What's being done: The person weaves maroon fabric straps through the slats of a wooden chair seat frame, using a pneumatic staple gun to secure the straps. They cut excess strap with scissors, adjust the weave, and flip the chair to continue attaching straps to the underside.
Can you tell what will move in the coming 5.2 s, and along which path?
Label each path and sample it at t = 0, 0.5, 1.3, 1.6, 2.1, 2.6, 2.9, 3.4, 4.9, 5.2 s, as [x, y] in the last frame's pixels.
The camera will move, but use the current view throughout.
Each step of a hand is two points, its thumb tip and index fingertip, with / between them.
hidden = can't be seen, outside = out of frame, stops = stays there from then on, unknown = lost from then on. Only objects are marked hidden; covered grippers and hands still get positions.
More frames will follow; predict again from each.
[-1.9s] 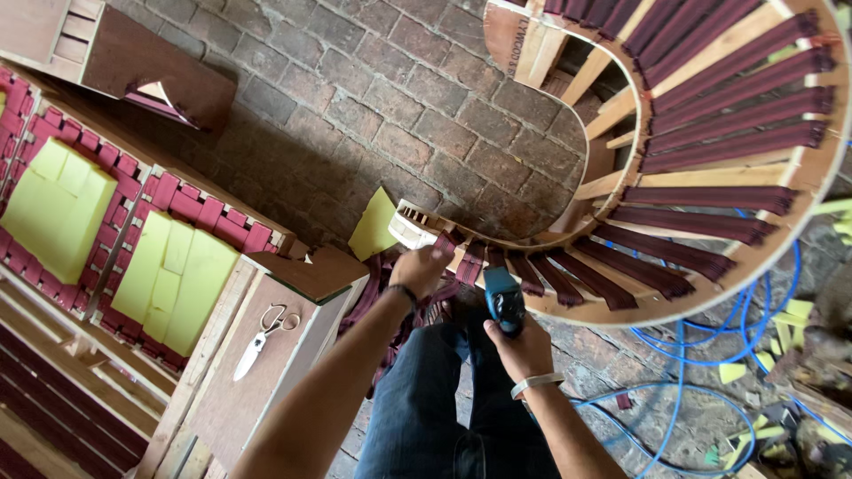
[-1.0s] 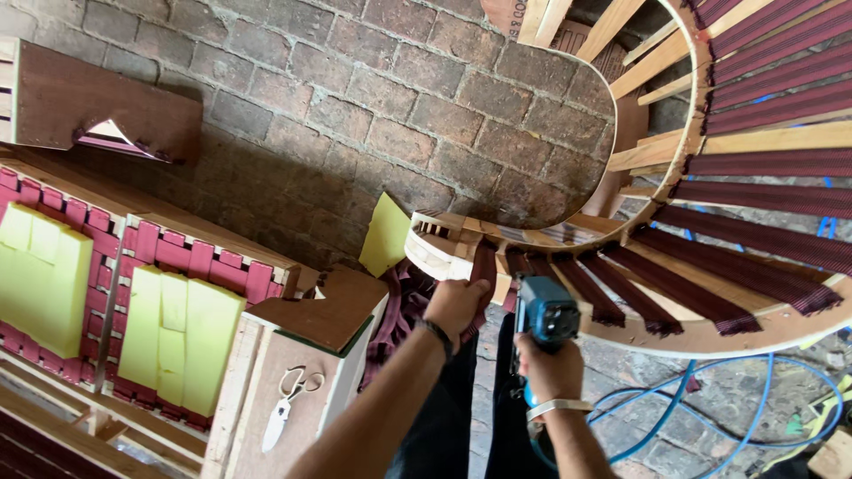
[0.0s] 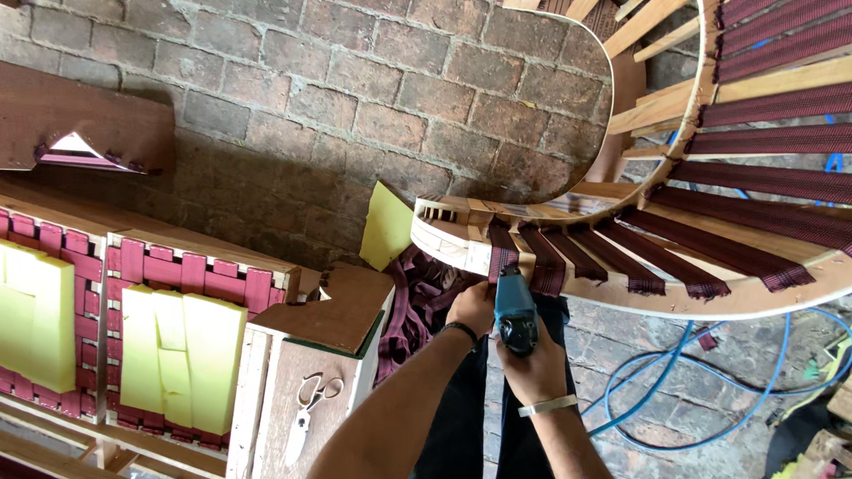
blue pneumatic staple gun: [515, 313] [507, 301] [495, 296] [487, 292] [499, 298] [501, 290] [594, 326] [792, 466] outside outside
maroon webbing strap: [502, 253] [501, 250] [504, 244] [506, 244] [504, 243] [502, 236] [501, 253] [488, 287] hidden [560, 176]
left hand: [499, 290]/[496, 295] [498, 293]/[495, 288] [500, 298]/[491, 295] [501, 298]/[495, 292] [500, 294]/[497, 283] [499, 290]/[493, 285] [497, 270]/[488, 278] [490, 304]/[489, 297] outside outside
right hand: [501, 338]/[515, 314] [493, 325]/[506, 312] [486, 317]/[500, 298] [482, 316]/[499, 293] [493, 324]/[506, 302] [497, 321]/[506, 314] [587, 364]/[606, 333] outside outside outside

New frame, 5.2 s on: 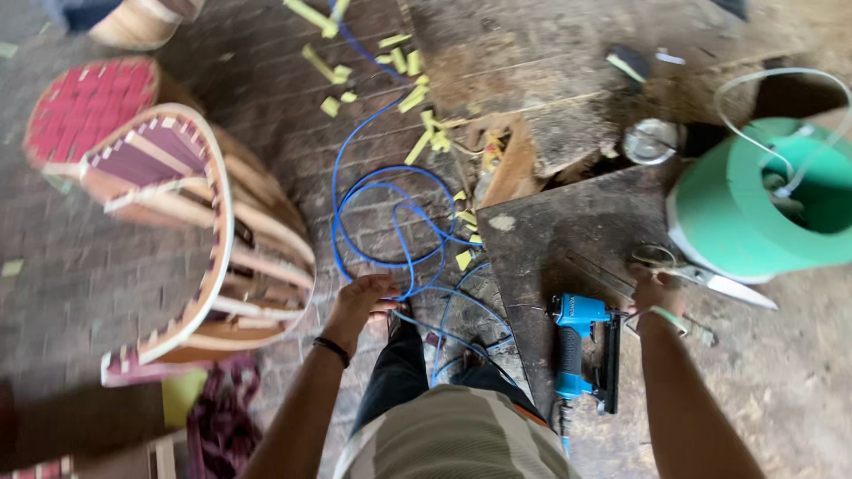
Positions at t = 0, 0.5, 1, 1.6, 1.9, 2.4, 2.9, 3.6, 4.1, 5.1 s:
large brass-handled scissors: [695, 275] [511, 270] [293, 264] [138, 305] [156, 275] [152, 272] [161, 270] [170, 270] [179, 268] [164, 274]
maroon webbing strap: [122, 365] [122, 365] [122, 365] [122, 365] [122, 365] [142, 308] stops
left hand: [381, 286]/[391, 280] [315, 303]/[324, 296] [252, 279]/[265, 266] [146, 287]/[168, 286] [185, 300]/[195, 300] [170, 307]/[176, 324] [159, 314]/[167, 322] stops
right hand: [638, 271]/[654, 272] [592, 211]/[605, 205] [360, 304]/[352, 294] [214, 317]/[241, 309] [197, 268]/[226, 270] [183, 256]/[208, 255] [189, 258]/[209, 251] [199, 258]/[215, 247] [206, 258]/[220, 248] [191, 265]/[209, 255]

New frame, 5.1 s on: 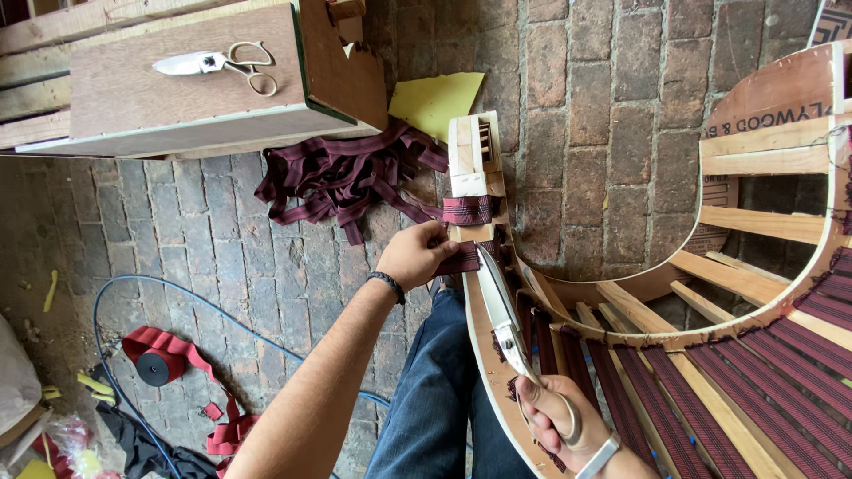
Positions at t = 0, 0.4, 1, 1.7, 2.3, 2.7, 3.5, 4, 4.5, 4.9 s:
large brass-handled scissors: [511, 343] [515, 319] [506, 306] [493, 293] outside outside outside outside outside hidden
maroon webbing strap: [461, 258] [462, 223] [461, 223] [458, 221] [387, 310] [372, 379] outside outside outside outside
left hand: [453, 245]/[440, 242] [466, 216]/[443, 194] [452, 214]/[447, 212] [446, 216]/[442, 213] [380, 305]/[382, 312] [355, 381]/[354, 375] outside outside outside outside
right hand: [523, 371]/[535, 405] [545, 349]/[538, 389] [525, 338]/[528, 373] [498, 325]/[506, 354] [554, 432]/[558, 469] outside outside outside outside outside

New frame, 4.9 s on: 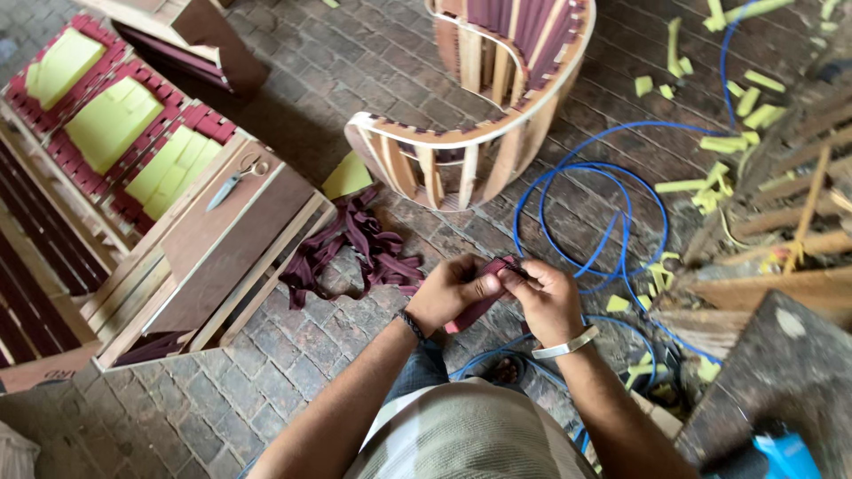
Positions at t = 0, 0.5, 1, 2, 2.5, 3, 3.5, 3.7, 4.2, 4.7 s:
maroon webbing strap: [493, 282] [451, 216] [391, 209] [374, 174] [402, 135] [399, 154] [401, 125] [423, 92] [360, 189] [360, 172]
left hand: [496, 283]/[488, 278] [384, 297]/[379, 286] [291, 275]/[290, 259] [335, 229]/[325, 210] [336, 257]/[329, 242] [310, 249]/[313, 242] [368, 211]/[367, 202] [363, 245]/[363, 244] [363, 203]/[358, 177] [291, 223]/[287, 219]
right hand: [504, 273]/[500, 269] [504, 153]/[499, 154] [543, 73]/[545, 66] [380, 122]/[375, 125] [405, 66]/[402, 74] [372, 92]/[371, 103] [366, 42]/[363, 58] outside/[391, 7] [328, 163]/[335, 174] [389, 125]/[393, 106]

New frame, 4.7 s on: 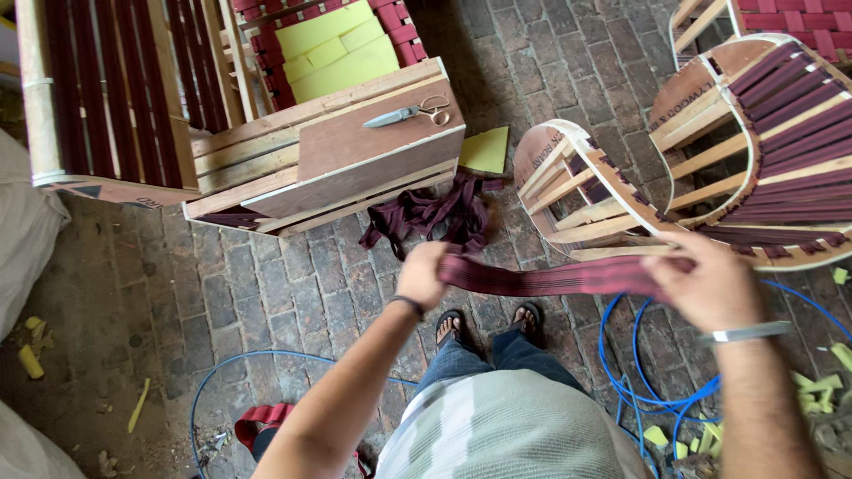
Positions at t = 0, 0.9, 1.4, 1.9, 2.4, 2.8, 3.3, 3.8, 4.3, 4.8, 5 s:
maroon webbing strap: [572, 277] [564, 194] [620, 148] [572, 160] [620, 165] [586, 164] [593, 172] [586, 152] [545, 143] [563, 158] [512, 147]
left hand: [453, 265]/[449, 256] [495, 203]/[488, 171] [322, 190]/[317, 184] [488, 195]/[512, 174] [468, 183]/[463, 170] [490, 184]/[496, 140] [497, 167]/[506, 148] [479, 101]/[490, 87] [478, 144]/[490, 112] [434, 124]/[446, 107] [504, 119]/[523, 90]
right hand: [650, 264]/[662, 241] [590, 167]/[585, 167] [679, 88]/[670, 91] [617, 77]/[613, 88] [695, 86]/[690, 88] [603, 103]/[592, 115] [638, 132]/[629, 139] [643, 140]/[670, 106] [587, 111]/[587, 113] [618, 132]/[637, 108] [510, 109]/[513, 98]

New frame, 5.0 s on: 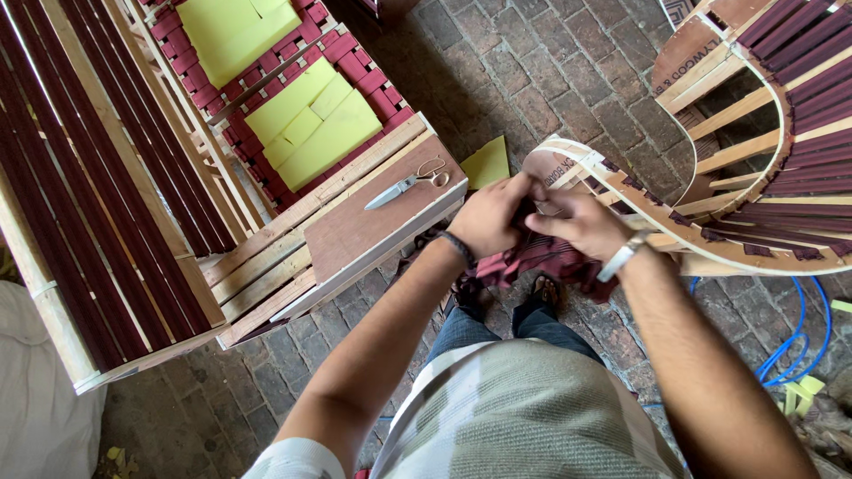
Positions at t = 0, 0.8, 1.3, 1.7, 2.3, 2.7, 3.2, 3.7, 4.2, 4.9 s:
maroon webbing strap: [539, 255] [588, 216] [545, 231] [535, 230] [562, 234] [542, 241] [567, 272] [636, 308] [605, 283] [640, 289]
left hand: [521, 223]/[536, 191] [400, 196]/[399, 188] [430, 218]/[424, 199] [407, 233]/[394, 210] [567, 276]/[572, 240] [539, 248]/[544, 269] [572, 292]/[583, 295] [641, 313]/[645, 339] [605, 298]/[604, 307] [599, 323]/[590, 337]
right hand: [528, 222]/[524, 196] [673, 177]/[667, 180] [591, 201]/[583, 198] [586, 193]/[596, 176] [584, 172]/[567, 192] [549, 227]/[558, 206] [582, 253]/[572, 245] [656, 282]/[639, 280] [611, 281]/[590, 281] [703, 234]/[676, 239]

